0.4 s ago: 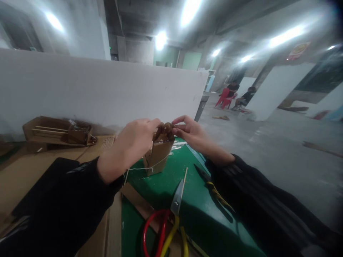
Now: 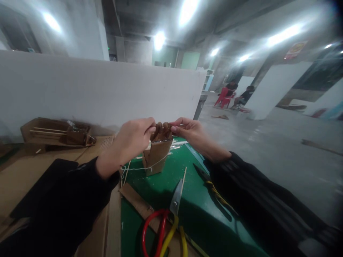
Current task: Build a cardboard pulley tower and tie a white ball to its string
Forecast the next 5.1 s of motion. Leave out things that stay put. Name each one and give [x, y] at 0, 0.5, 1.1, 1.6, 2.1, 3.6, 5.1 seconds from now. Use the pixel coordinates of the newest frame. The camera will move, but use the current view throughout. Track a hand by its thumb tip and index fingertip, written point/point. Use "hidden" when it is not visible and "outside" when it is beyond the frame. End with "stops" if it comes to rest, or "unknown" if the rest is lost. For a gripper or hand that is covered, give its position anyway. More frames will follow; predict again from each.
left hand: [154, 128]/[153, 132] [153, 126]/[153, 129] [150, 133]/[150, 129] [150, 138]/[152, 127] [151, 131]/[149, 131] stops
right hand: [171, 128]/[172, 127] [168, 126]/[166, 124] [166, 126]/[166, 127] [166, 131]/[166, 126] [162, 131]/[163, 129] [164, 131]/[164, 127] [160, 138]/[161, 125]

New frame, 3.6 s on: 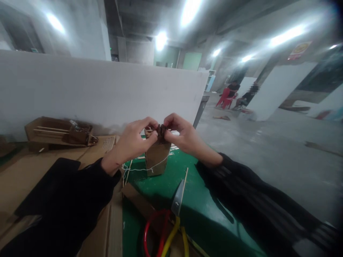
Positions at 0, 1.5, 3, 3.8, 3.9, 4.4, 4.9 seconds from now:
right hand: [165, 132]/[166, 128] [162, 139]/[162, 126] [165, 134]/[162, 128] [161, 140]/[160, 127] [160, 140]/[159, 126] [162, 138]/[159, 125] [172, 126]/[171, 127]

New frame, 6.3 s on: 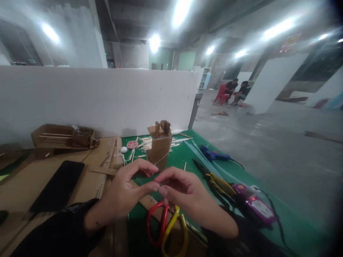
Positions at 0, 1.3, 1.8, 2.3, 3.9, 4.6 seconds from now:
cardboard pulley tower: [160, 148] [160, 148] [160, 148] [160, 148] [165, 142] [161, 141]
white string: [159, 161] [159, 161] [159, 161] [159, 161] [159, 161] [164, 143]
left hand: [156, 184]/[155, 171] [158, 206]/[154, 211] [137, 179]/[131, 184] [160, 190]/[167, 174] [142, 181]/[141, 186] [157, 154]/[153, 157]

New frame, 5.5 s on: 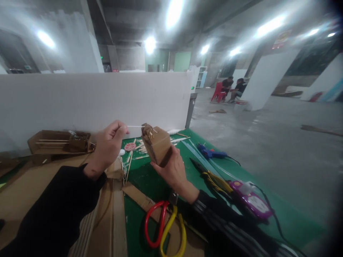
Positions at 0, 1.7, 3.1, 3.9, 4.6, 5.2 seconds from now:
cardboard pulley tower: [157, 143] [152, 148] [153, 155] [169, 146] [169, 145] [167, 141]
white string: hidden [147, 148] [142, 152] [161, 143] [154, 154] [156, 152]
right hand: [154, 162]/[170, 142] [150, 168]/[166, 148] [163, 164]/[159, 150] [186, 140]/[188, 138] [183, 140]/[185, 138] [181, 135]/[182, 133]

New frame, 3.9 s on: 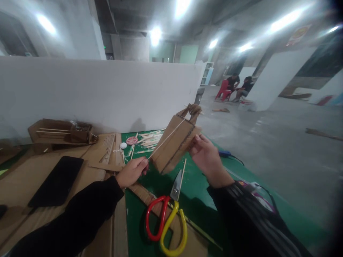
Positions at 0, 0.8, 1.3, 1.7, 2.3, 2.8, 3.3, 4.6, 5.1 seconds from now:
cardboard pulley tower: [175, 142] [175, 140] [173, 136] [178, 134] [181, 134] [169, 140] [195, 162] stops
red and yellow scissors: [173, 202] [173, 202] [173, 202] [173, 202] [173, 202] [173, 202] [174, 204] [207, 192] hidden
white string: [166, 138] [158, 149] [160, 147] [167, 145] [164, 150] [153, 157] [137, 182] [177, 170] [173, 177]
left hand: [148, 159]/[146, 170] [135, 181]/[132, 187] [136, 182]/[133, 187] [137, 181]/[134, 186] [136, 182]/[133, 187] [134, 185]/[133, 189] [135, 181]/[132, 188] [151, 160]/[149, 168] [128, 170]/[127, 179]
right hand: [195, 136]/[196, 134] [190, 136]/[192, 134] [189, 130]/[190, 128] [197, 128]/[197, 128] [200, 129]/[198, 129] [185, 145]/[188, 141] [172, 213]/[170, 211] [212, 201]/[207, 189] unknown

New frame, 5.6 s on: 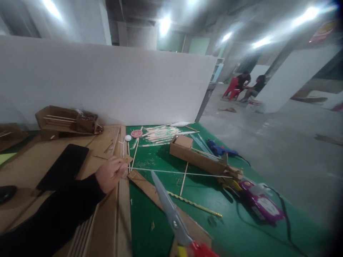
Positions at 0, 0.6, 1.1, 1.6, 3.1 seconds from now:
cardboard pulley tower: [203, 158] [203, 158] [203, 158] [203, 158] [171, 136]
red and yellow scissors: hidden [150, 210] [149, 208] hidden [183, 208]
white string: [177, 173] [171, 172] [189, 171] [189, 171] [180, 143]
left hand: [125, 164]/[127, 172] [123, 164]/[123, 173] [123, 165]/[123, 173] [123, 164]/[124, 170] [187, 153]/[178, 153]

